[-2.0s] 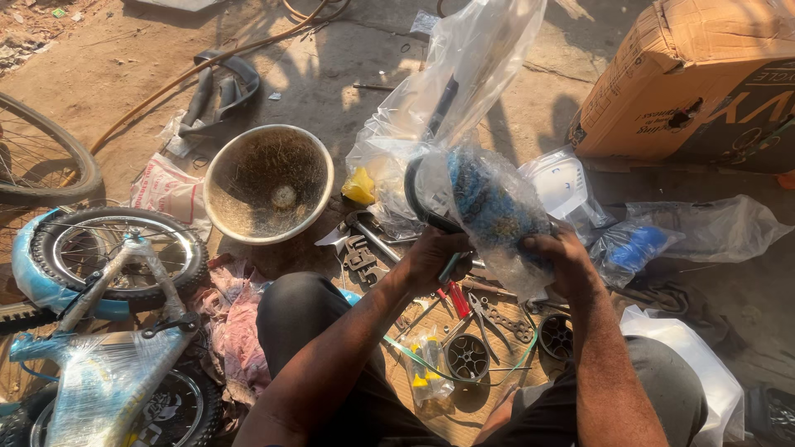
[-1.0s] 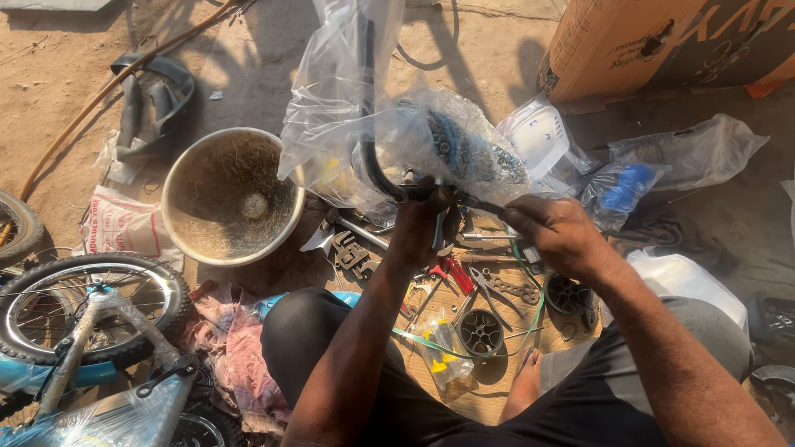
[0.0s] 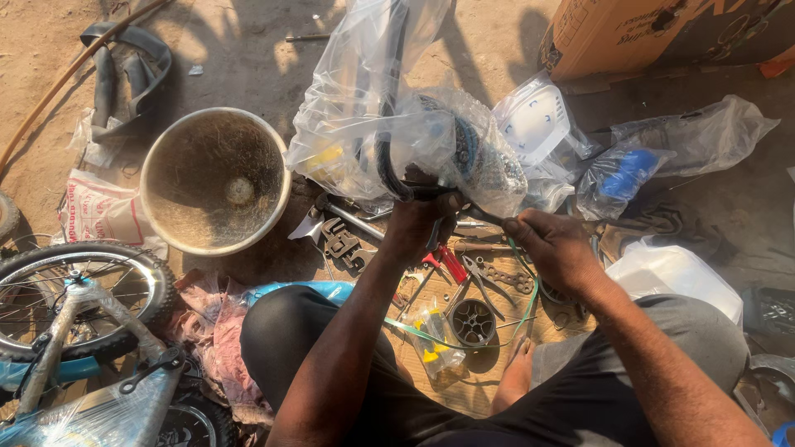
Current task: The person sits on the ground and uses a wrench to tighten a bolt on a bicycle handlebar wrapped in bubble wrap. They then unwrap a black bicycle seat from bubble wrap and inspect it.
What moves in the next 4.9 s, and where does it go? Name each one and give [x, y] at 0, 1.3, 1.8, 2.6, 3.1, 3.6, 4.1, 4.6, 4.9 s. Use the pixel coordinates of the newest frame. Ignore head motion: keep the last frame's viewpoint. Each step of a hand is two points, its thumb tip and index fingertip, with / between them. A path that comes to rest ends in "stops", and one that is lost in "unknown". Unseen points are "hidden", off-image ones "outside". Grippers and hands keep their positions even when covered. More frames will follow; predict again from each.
plastic-wrapped blue and black bicycle seat with backrest bar: [419, 134] [415, 141] [407, 144] [428, 144] [408, 145] [415, 148] [412, 147] [401, 144] [406, 143]
steel ring wrench: [512, 228] [469, 280] [469, 290] [520, 229] [495, 269] [453, 273] [519, 212] [436, 280] [510, 251]
left hand: [457, 205]/[461, 212] [469, 210]/[467, 213] [455, 199]/[456, 210] [462, 213]/[459, 218] [454, 201]/[448, 220] [453, 206]/[451, 215] [452, 204]/[453, 218] [450, 204]/[448, 209] [447, 202]/[447, 221]
right hand: [511, 231]/[518, 245] [476, 252]/[459, 272] [475, 270]/[453, 285] [511, 228]/[519, 242] [502, 258]/[486, 293] [458, 256]/[446, 270] [526, 209]/[534, 222] [451, 271]/[431, 290] [501, 246]/[504, 271]

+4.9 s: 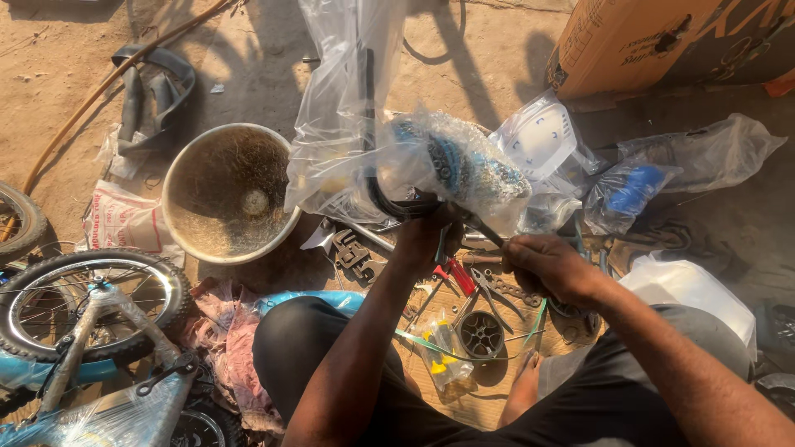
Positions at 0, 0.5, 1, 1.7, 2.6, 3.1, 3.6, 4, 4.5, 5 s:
plastic-wrapped blue and black bicycle seat with backrest bar: [412, 147] [413, 163] [424, 151] [416, 146] [444, 162] [418, 151] [415, 152] [427, 153] [418, 150] [430, 154]
steel ring wrench: [513, 253] [452, 284] [518, 235] [502, 268] [452, 289] [511, 258] [530, 227] [534, 229] [459, 277] [528, 241]
left hand: [451, 204]/[452, 223] [464, 214]/[455, 226] [462, 200]/[463, 219] [451, 206]/[453, 220] [480, 219]/[472, 219] [459, 202]/[456, 220] [455, 203]/[455, 215] [467, 205]/[469, 215] [461, 203]/[465, 207] [466, 216]/[468, 227]
right hand: [504, 249]/[507, 273] [463, 251]/[446, 265] [515, 230]/[523, 253] [503, 262]/[491, 282] [460, 269]/[445, 298] [521, 256]/[519, 292] [532, 229]/[540, 254] [541, 229]/[547, 248] [473, 272]/[453, 278] [536, 241]/[528, 252]

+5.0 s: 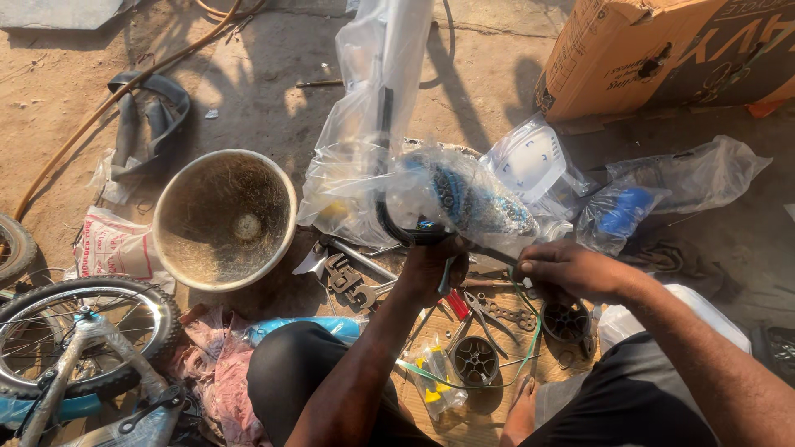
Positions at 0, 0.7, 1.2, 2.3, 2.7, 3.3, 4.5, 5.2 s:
steel ring wrench: [522, 264] [514, 281] [520, 249] [518, 249] [441, 303] [522, 245] [516, 244] [517, 271]
left hand: [459, 241]/[461, 252] [438, 233]/[451, 246] [457, 232]/[462, 243] [463, 234]/[465, 243] [461, 231]/[458, 238] [458, 235]/[460, 247] [461, 234]/[461, 244] [460, 245]/[456, 268]
right hand: [530, 264]/[523, 275] [509, 279]/[512, 297] [523, 248]/[523, 262] [528, 249]/[531, 263] [458, 282]/[443, 295] [522, 246]/[524, 266] [523, 246]/[526, 256] [511, 263]/[505, 281]

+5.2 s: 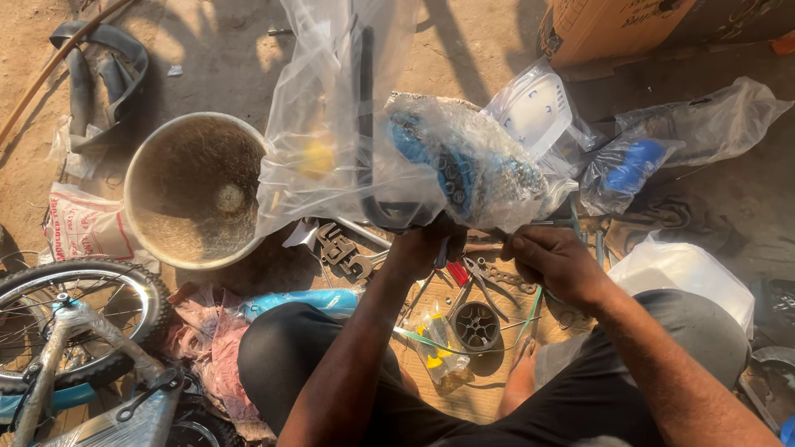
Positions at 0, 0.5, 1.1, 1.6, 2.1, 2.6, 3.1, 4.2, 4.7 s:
plastic-wrapped blue and black bicycle seat with backrest bar: [416, 149] [411, 134] [418, 137] [384, 138] [384, 128] [405, 141] [394, 141] [404, 121] [441, 133]
steel ring wrench: [519, 246] [514, 230] [509, 251] [486, 248] [422, 267] [522, 232] [503, 220] [490, 238] [496, 256]
left hand: [458, 219]/[453, 243] [458, 199]/[459, 210] [459, 207]/[456, 222] [437, 194]/[441, 200] [437, 189]/[437, 195] [420, 194]/[448, 215] [442, 199]/[438, 212] [449, 195]/[451, 207] [482, 195]/[478, 206]
right hand: [514, 238]/[506, 256] [499, 232]/[503, 242] [508, 243]/[503, 282] [482, 243]/[476, 257] [440, 257]/[426, 266] [518, 229]/[528, 238] [500, 215]/[505, 228] [492, 240]/[477, 249] [493, 236]/[476, 241]

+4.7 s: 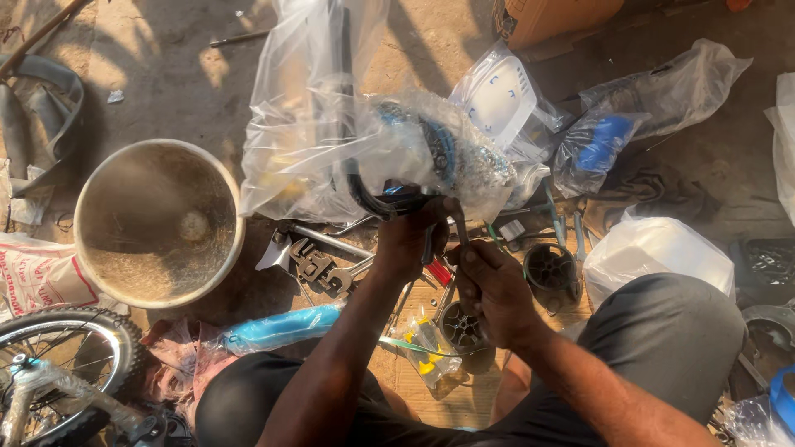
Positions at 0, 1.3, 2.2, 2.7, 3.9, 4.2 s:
plastic-wrapped blue and black bicycle seat with backrest bar: [395, 143] [362, 143] [359, 147] [358, 141] [371, 126] [383, 126]
steel ring wrench: [470, 261] [509, 222] [480, 230] [466, 224] [478, 225] [426, 278]
left hand: [446, 200]/[445, 211] [412, 209]/[427, 217] [417, 205]/[418, 220] [422, 194]/[416, 202] [428, 192]/[425, 195] [441, 202]/[437, 202]
right hand: [463, 242]/[448, 249] [506, 222]/[496, 237] [468, 230]/[473, 246] [458, 224]/[456, 234] [463, 228]/[474, 255] [444, 268]/[424, 296]

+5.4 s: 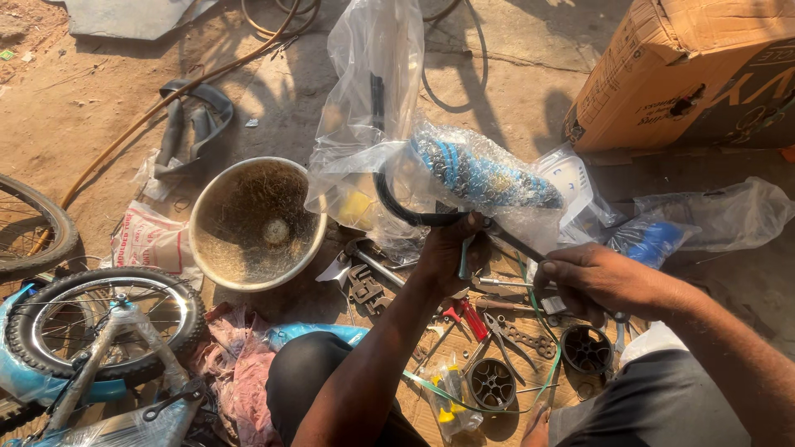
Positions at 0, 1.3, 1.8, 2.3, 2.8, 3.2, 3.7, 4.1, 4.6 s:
plastic-wrapped blue and black bicycle seat with backrest bar: [435, 164] [454, 158] [450, 168] [453, 165] [473, 178] [474, 177] [431, 162] [450, 172] [444, 170]
steel ring wrench: [547, 263] [551, 281] [490, 293] [564, 291] [585, 283] [506, 326] [533, 291] [563, 275] [472, 307]
left hand: [477, 217]/[484, 230] [491, 211]/[495, 220] [500, 215]/[505, 224] [476, 215]/[492, 232] [503, 244]/[497, 268] [510, 247]/[509, 257] [472, 209]/[476, 221] [488, 234]/[493, 244] [487, 227]/[488, 236]
right hand: [545, 270]/[546, 300] [559, 284]/[542, 308] [502, 278]/[475, 286] [574, 295]/[555, 308] [595, 287]/[606, 310] [523, 305]/[496, 308] [538, 298]/[518, 312] [581, 283]/[568, 296] [491, 301]/[464, 310]

